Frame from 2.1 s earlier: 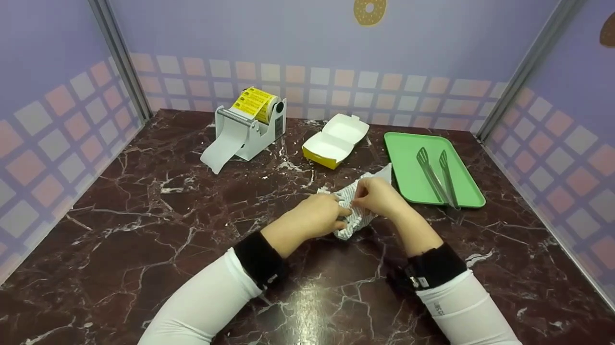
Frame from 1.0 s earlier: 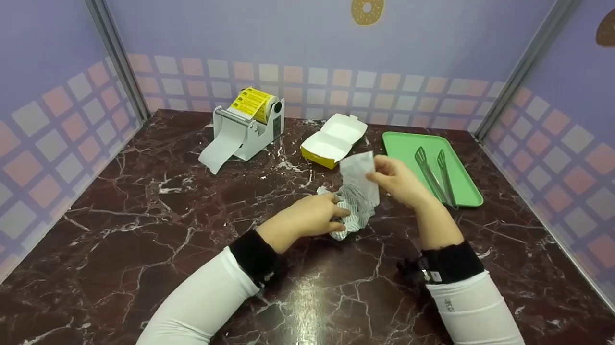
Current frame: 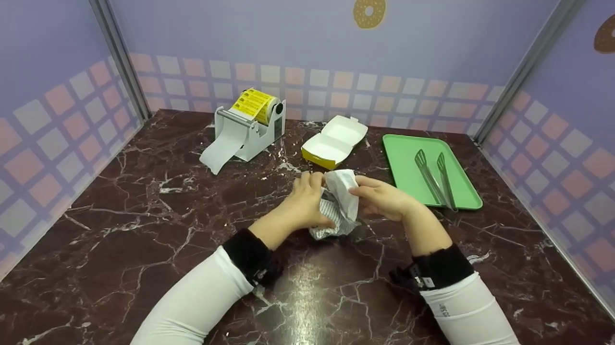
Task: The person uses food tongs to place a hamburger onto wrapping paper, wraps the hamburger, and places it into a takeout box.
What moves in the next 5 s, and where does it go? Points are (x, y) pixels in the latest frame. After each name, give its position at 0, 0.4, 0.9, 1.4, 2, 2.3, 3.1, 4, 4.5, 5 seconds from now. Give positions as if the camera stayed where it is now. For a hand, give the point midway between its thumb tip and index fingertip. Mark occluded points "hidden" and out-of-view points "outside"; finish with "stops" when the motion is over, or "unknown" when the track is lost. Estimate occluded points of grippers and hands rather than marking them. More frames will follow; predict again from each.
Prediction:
hamburger wrapped in printed paper: (336, 208) (337, 213) (334, 219) (333, 220) (333, 219) (334, 216) (329, 207) (322, 211) stops
white label backing strip: (222, 149) (222, 149) (222, 149) (222, 149) (222, 149) (222, 149) (222, 149) (222, 149) (231, 135) (231, 136)
left hand: (326, 201) (325, 198) (322, 175) (320, 215) (320, 214) (316, 214) (313, 207) (207, 160) (223, 149) (220, 150)
right hand: (342, 184) (336, 185) (331, 209) (331, 212) (334, 208) (338, 204) (333, 200) (324, 209) stops

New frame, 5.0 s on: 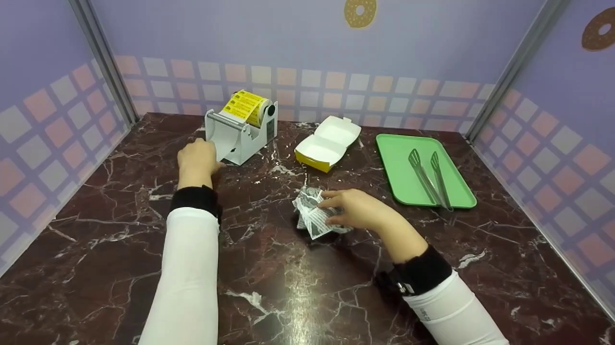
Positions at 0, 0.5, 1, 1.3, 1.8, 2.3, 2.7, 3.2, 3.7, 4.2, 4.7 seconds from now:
white label backing strip: (222, 140) (224, 136) (221, 133) (216, 135) (211, 138) (210, 140) (210, 142) (210, 144) (211, 146) (213, 147) (219, 160)
left hand: (212, 154) (209, 144) (201, 135) (198, 144) (187, 150) (185, 157) (185, 160) (183, 164) (183, 167) (183, 170) (199, 146)

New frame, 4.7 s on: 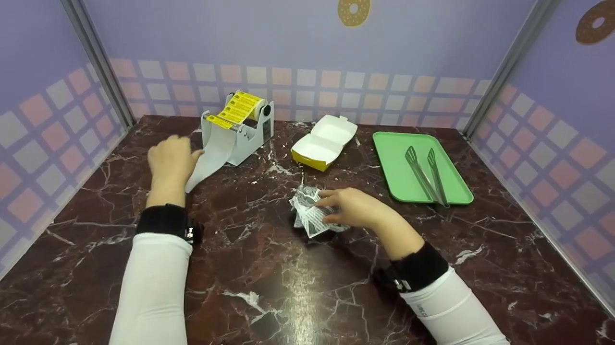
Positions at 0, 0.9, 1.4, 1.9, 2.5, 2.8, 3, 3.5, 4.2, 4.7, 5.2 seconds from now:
hamburger wrapped in printed paper: (314, 213) (313, 212) (315, 211) (315, 212) (322, 217) (325, 218) (327, 216) (330, 213) (330, 216) (335, 218) (335, 219)
yellow sticker label: (219, 122) (233, 115) (230, 117) (296, 177) (320, 214) (323, 221) (323, 224) (326, 229) (322, 235) (328, 223) hidden
left hand: (195, 148) (221, 117) (223, 122) (290, 175) (311, 206) (312, 210) (314, 215) (320, 226) (320, 234) (321, 216) (320, 211)
right hand: (316, 211) (316, 210) (316, 211) (317, 211) (321, 211) (321, 211) (322, 212) (320, 212) (320, 208) (327, 203) (325, 199)

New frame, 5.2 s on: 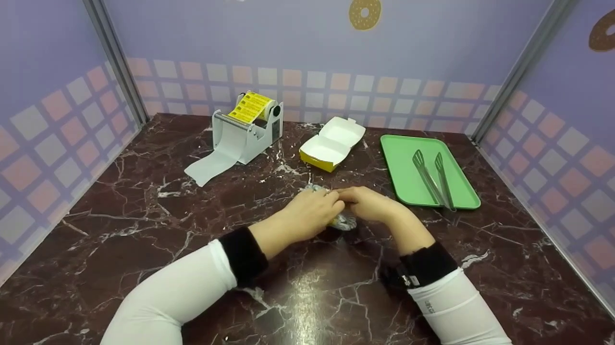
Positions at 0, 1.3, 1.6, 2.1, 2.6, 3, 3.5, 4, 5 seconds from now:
hamburger wrapped in printed paper: (341, 218) (328, 209) (328, 209) (328, 208) (336, 210) (326, 209) (302, 184) (313, 172) (334, 213)
yellow and white takeout box: (332, 145) (332, 145) (332, 144) (342, 157) (354, 167) (367, 176) (354, 185) (331, 198) (325, 194)
yellow sticker label: hidden (331, 217) (331, 217) (331, 217) (331, 218) (321, 213) (298, 189) (307, 179) (332, 219)
left hand: (326, 210) (304, 184) (302, 184) (316, 192) (329, 207) (314, 204) (293, 179) (302, 169) (323, 208)
right hand: (332, 199) (333, 162) (327, 165) (357, 176) (374, 189) (377, 203) (367, 214) (345, 226) (362, 202)

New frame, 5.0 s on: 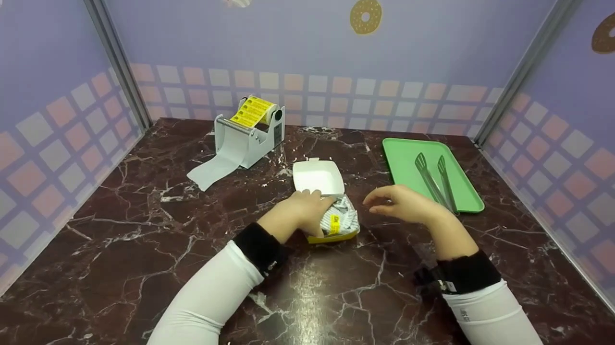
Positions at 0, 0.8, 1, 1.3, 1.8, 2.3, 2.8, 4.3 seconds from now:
yellow and white takeout box: (324, 194) (324, 194) (324, 194) (328, 199) (330, 196) (332, 196) (332, 208) (333, 216)
left hand: (325, 212) (319, 187) (301, 167) (300, 169) (304, 159) (310, 163) (315, 195) (319, 213)
right hand: (364, 205) (359, 205) (360, 190) (354, 177) (355, 166) (353, 172) (352, 192) (347, 212)

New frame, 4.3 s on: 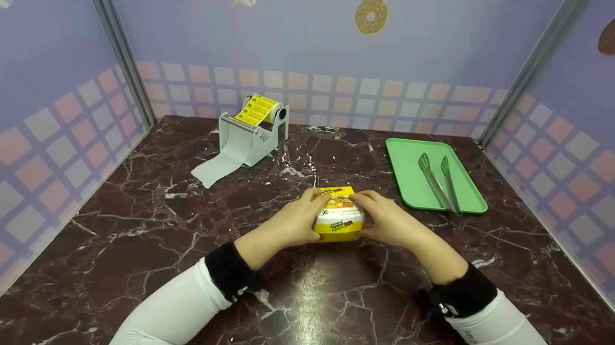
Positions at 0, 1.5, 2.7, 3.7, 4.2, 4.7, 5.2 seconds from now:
yellow and white takeout box: (337, 215) (337, 192) (337, 191) (341, 192) (339, 191) (334, 184) (332, 186)
left hand: (322, 212) (321, 187) (323, 185) (329, 187) (328, 185) (322, 179) (324, 180)
right hand: (350, 211) (346, 183) (342, 176) (345, 178) (344, 180) (344, 190) (337, 190)

